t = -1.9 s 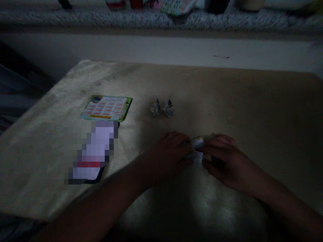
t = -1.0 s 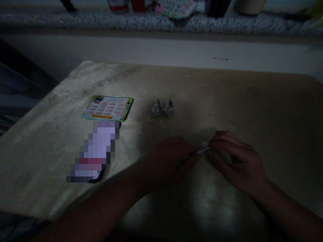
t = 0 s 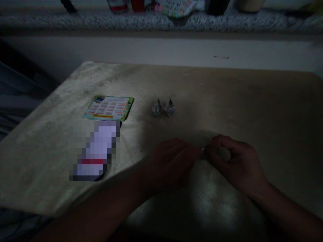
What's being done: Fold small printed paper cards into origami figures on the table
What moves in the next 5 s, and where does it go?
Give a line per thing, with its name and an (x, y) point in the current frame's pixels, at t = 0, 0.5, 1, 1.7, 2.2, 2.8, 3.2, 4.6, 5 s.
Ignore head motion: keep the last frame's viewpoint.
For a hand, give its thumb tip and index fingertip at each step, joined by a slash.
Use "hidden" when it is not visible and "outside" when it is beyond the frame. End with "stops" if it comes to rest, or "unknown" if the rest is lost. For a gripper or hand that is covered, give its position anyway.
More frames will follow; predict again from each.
partly folded printed paper card: (203, 150) (197, 153) (200, 161) (201, 153) (200, 157) (198, 151) (199, 151) (196, 149) (201, 150)
left hand: (193, 157)/(201, 156) (191, 148)/(194, 145) (199, 158)/(201, 155) (182, 144)/(176, 153) (201, 160)/(199, 157) (200, 156)/(198, 154) (201, 154)/(199, 151) (192, 148)/(196, 148) (197, 153)/(201, 152)
right hand: (208, 149)/(211, 157) (206, 151)/(205, 152) (204, 151)/(204, 154) (212, 152)/(209, 152) (207, 151)/(208, 152) (205, 152)/(206, 153) (205, 154)/(204, 157) (216, 141)/(214, 145) (205, 152)/(203, 151)

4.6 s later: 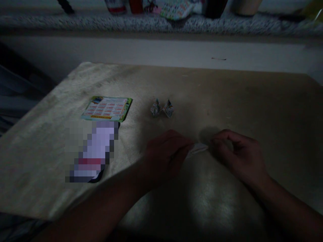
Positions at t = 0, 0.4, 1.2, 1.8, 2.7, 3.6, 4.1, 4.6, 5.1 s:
partly folded printed paper card: (196, 149) (201, 150) (202, 150) (200, 161) (195, 155) (192, 160) (192, 159) (192, 158) (192, 156)
left hand: (192, 148)/(196, 148) (197, 153)/(201, 152) (196, 150)/(196, 144) (199, 154)/(197, 158) (194, 148)/(192, 140) (190, 174)/(196, 153) (189, 168)/(195, 158) (189, 168)/(194, 158) (189, 159)/(188, 157)
right hand: (215, 141)/(213, 145) (205, 152)/(203, 151) (211, 147)/(211, 149) (196, 164)/(202, 171) (202, 153)/(198, 148) (200, 168)/(194, 158) (199, 169)/(192, 158) (200, 167)/(192, 158) (198, 158)/(195, 156)

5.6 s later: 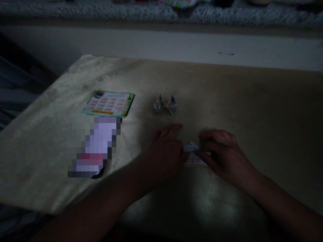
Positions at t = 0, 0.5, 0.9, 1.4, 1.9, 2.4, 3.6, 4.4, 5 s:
partly folded printed paper card: (193, 154) (193, 154) (193, 153) (193, 154) (193, 152) (193, 153) (195, 151) (201, 137) (200, 145)
left hand: (187, 154)/(182, 154) (188, 155)/(181, 155) (190, 157)/(181, 156) (192, 157)/(181, 155) (193, 157)/(182, 155) (182, 158)/(177, 158) (182, 152)/(183, 153) (191, 139)/(189, 134) (187, 147)/(188, 146)
right hand: (199, 153)/(202, 154) (198, 152)/(202, 153) (199, 152)/(202, 154) (199, 152)/(202, 154) (199, 155)/(202, 155) (202, 154)/(207, 155) (205, 155)/(203, 152) (210, 140)/(210, 135) (213, 144)/(210, 144)

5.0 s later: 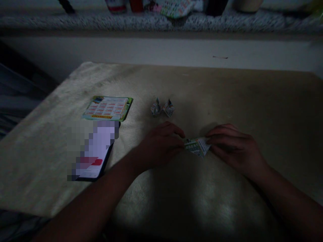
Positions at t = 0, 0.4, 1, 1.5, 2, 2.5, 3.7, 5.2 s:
partly folded printed paper card: (197, 146) (195, 154) (192, 153) (194, 153) (193, 147) (198, 145) (204, 165) (203, 176)
left hand: (184, 149)/(185, 148) (184, 154)/(188, 154) (182, 152)/(182, 144) (182, 153)/(180, 147) (187, 149)/(181, 146) (193, 143)/(193, 144) (198, 155)/(194, 158) (203, 156)/(193, 166)
right hand: (210, 145)/(206, 145) (204, 162)/(192, 153) (196, 163)/(189, 157) (195, 160)/(192, 149) (200, 151)/(196, 150) (202, 150)/(203, 144) (197, 157)/(203, 162) (199, 164)/(203, 166)

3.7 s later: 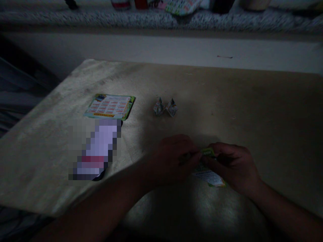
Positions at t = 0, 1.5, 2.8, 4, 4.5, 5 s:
partly folded printed paper card: (207, 167) (207, 178) (211, 151) (214, 147) (216, 146) (221, 145)
left hand: (202, 157)/(198, 160) (208, 158)/(197, 168) (203, 155)/(194, 162) (204, 158)/(200, 165) (207, 168)/(204, 169) (212, 163)/(215, 174)
right hand: (201, 159)/(206, 164) (203, 166)/(207, 168) (203, 151)/(208, 147) (208, 144)/(214, 138) (212, 141)/(218, 135) (216, 140)/(223, 139)

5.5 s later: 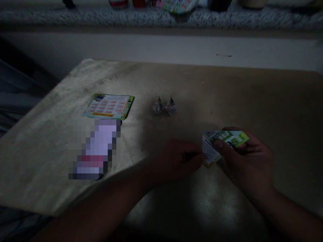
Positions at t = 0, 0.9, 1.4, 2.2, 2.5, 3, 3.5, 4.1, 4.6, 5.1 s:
partly folded printed paper card: (220, 144) (207, 150) (206, 148) (203, 148) (202, 147) (201, 160) (199, 158) (196, 156) stops
left hand: (206, 158)/(201, 166) (197, 154)/(186, 162) (193, 151)/(184, 159) (193, 149)/(181, 158) (191, 147)/(187, 151) (198, 152)/(198, 154) (195, 150)/(195, 151) (191, 165)/(189, 158) (187, 166)/(188, 158) (186, 164)/(187, 156)
right hand: (214, 140)/(222, 133) (210, 149)/(209, 140) (214, 144)/(208, 140) (213, 144)/(209, 137) (210, 146)/(207, 144) (205, 155)/(203, 157) (203, 152)/(202, 152) (202, 160)/(207, 160) (207, 168)/(203, 164) (207, 167)/(203, 164)

